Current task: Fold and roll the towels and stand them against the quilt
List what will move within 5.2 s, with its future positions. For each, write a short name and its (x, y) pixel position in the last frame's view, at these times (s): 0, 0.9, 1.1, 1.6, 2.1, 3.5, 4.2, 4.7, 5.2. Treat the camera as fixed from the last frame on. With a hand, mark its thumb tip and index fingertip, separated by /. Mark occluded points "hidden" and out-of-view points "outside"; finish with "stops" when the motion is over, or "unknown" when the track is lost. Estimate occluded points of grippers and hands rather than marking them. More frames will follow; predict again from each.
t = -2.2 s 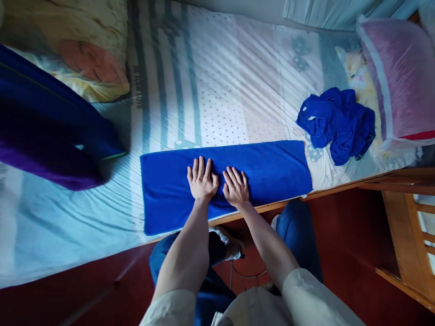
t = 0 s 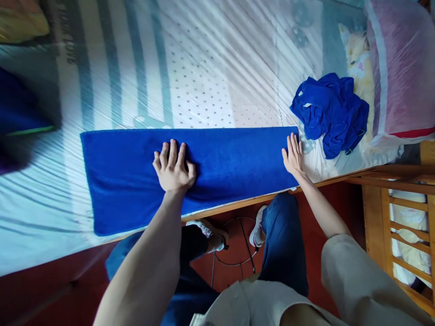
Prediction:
royal blue towel: (197, 172) (197, 172) (197, 172) (197, 172) (197, 172) (240, 186) outside hidden hidden
left hand: (194, 161)/(185, 142) (159, 195)/(145, 176) (163, 196)/(143, 181) (167, 197)/(146, 183) (183, 187)/(161, 170) (217, 123)/(224, 121) unknown
right hand: (283, 149)/(286, 135) (274, 184)/(273, 174) (241, 210)/(239, 205) (227, 199)/(229, 201) (228, 199)/(234, 206) (246, 221)/(253, 218) outside/(427, 227) outside outside

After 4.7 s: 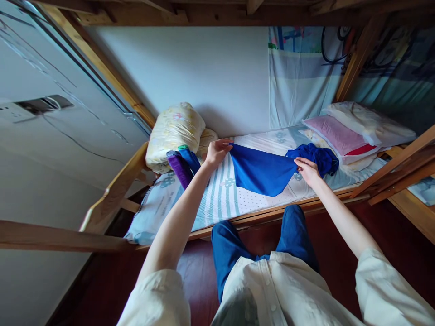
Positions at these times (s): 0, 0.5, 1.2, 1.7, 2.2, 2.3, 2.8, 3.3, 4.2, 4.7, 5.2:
royal blue towel: (262, 170) (261, 174) (260, 200) (249, 169) (252, 177) (253, 183) (255, 188) (255, 187) (255, 186) stops
left hand: (233, 146)/(233, 142) (233, 156)/(229, 152) (226, 188)/(224, 187) (226, 156)/(221, 158) (233, 191)/(232, 190) (237, 201)/(235, 199) (239, 210)/(237, 209) (239, 200)/(236, 198) (239, 177)/(235, 176) (235, 176)/(232, 174) (244, 178)/(241, 174)
right hand: (292, 159)/(295, 158) (295, 162)/(297, 158) (291, 180)/(292, 177) (271, 154)/(274, 151) (273, 184)/(276, 182) (274, 193)/(276, 192) (273, 202)/(278, 201) (273, 196)/(278, 195) (266, 173)/(270, 173) (266, 170)/(268, 170) (260, 172)/(261, 169)

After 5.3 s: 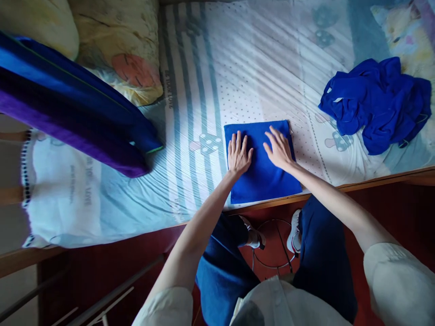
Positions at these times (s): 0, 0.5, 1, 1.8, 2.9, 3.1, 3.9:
left hand: (250, 147)/(244, 133) (247, 153)/(238, 139) (246, 156)/(238, 142) (246, 156)/(238, 142) (254, 182)/(248, 168) (256, 168)/(251, 154) (254, 176)/(248, 161)
right hand: (266, 142)/(267, 129) (296, 143)/(292, 141) (287, 177)/(295, 174) (295, 186)/(299, 187) (275, 171)/(278, 155) (273, 162)/(274, 146) (273, 170)/(272, 153)

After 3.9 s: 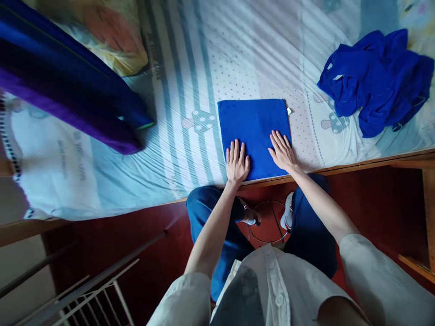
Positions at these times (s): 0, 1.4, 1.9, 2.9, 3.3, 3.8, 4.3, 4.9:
royal blue towel: (256, 139) (256, 139) (259, 142) (258, 146) stops
left hand: (249, 156)/(244, 141) (230, 186)/(231, 181) (235, 183)/(232, 175) (229, 171)/(229, 174) (229, 172)/(229, 175) (227, 170)/(228, 173) (226, 173)/(223, 168) (234, 181)/(239, 165)
right hand: (269, 151)/(267, 133) (295, 173)/(294, 174) (292, 175)/(292, 169) (291, 161)/(291, 163) (291, 162)/(291, 165) unknown

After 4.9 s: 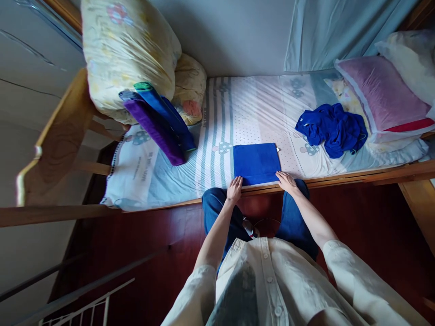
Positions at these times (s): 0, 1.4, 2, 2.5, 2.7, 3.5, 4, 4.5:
royal blue towel: (257, 164) (257, 167) (257, 170) (257, 170) (256, 170) (256, 170) (256, 168) (257, 173)
left hand: (238, 188)/(243, 176) (236, 185)/(237, 179) (233, 181)/(234, 182) (232, 182)/(234, 183) (233, 182)/(234, 182) (239, 183)/(238, 176) (238, 189)/(242, 176) (237, 191)/(243, 183)

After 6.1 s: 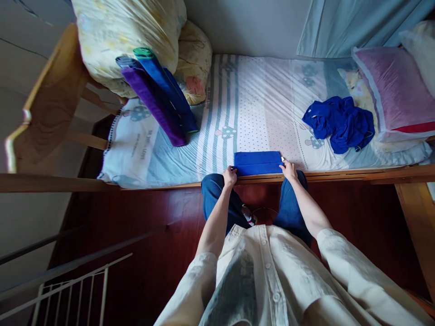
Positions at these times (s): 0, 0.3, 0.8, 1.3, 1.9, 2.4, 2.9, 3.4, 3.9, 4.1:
royal blue towel: (258, 163) (259, 163) (258, 162) (258, 166) (258, 162) (258, 162) (259, 161) (257, 154) (203, 127) (184, 116)
left hand: (234, 169)/(235, 167) (238, 170)/(238, 162) (240, 174)/(245, 163) (237, 177)/(245, 169) (235, 162)/(235, 159) (234, 161)/(234, 158) (239, 162)/(235, 159) (243, 151)/(241, 144) (217, 145)/(207, 136) (203, 136)/(191, 130)
right hand: (280, 165)/(280, 162) (282, 165)/(279, 161) (279, 170)/(273, 162) (280, 172)/(275, 165) (278, 159)/(278, 159) (279, 158)/(280, 161) (281, 165)/(281, 156) (244, 156)/(241, 146) (182, 121)/(193, 121) (154, 110)/(169, 110)

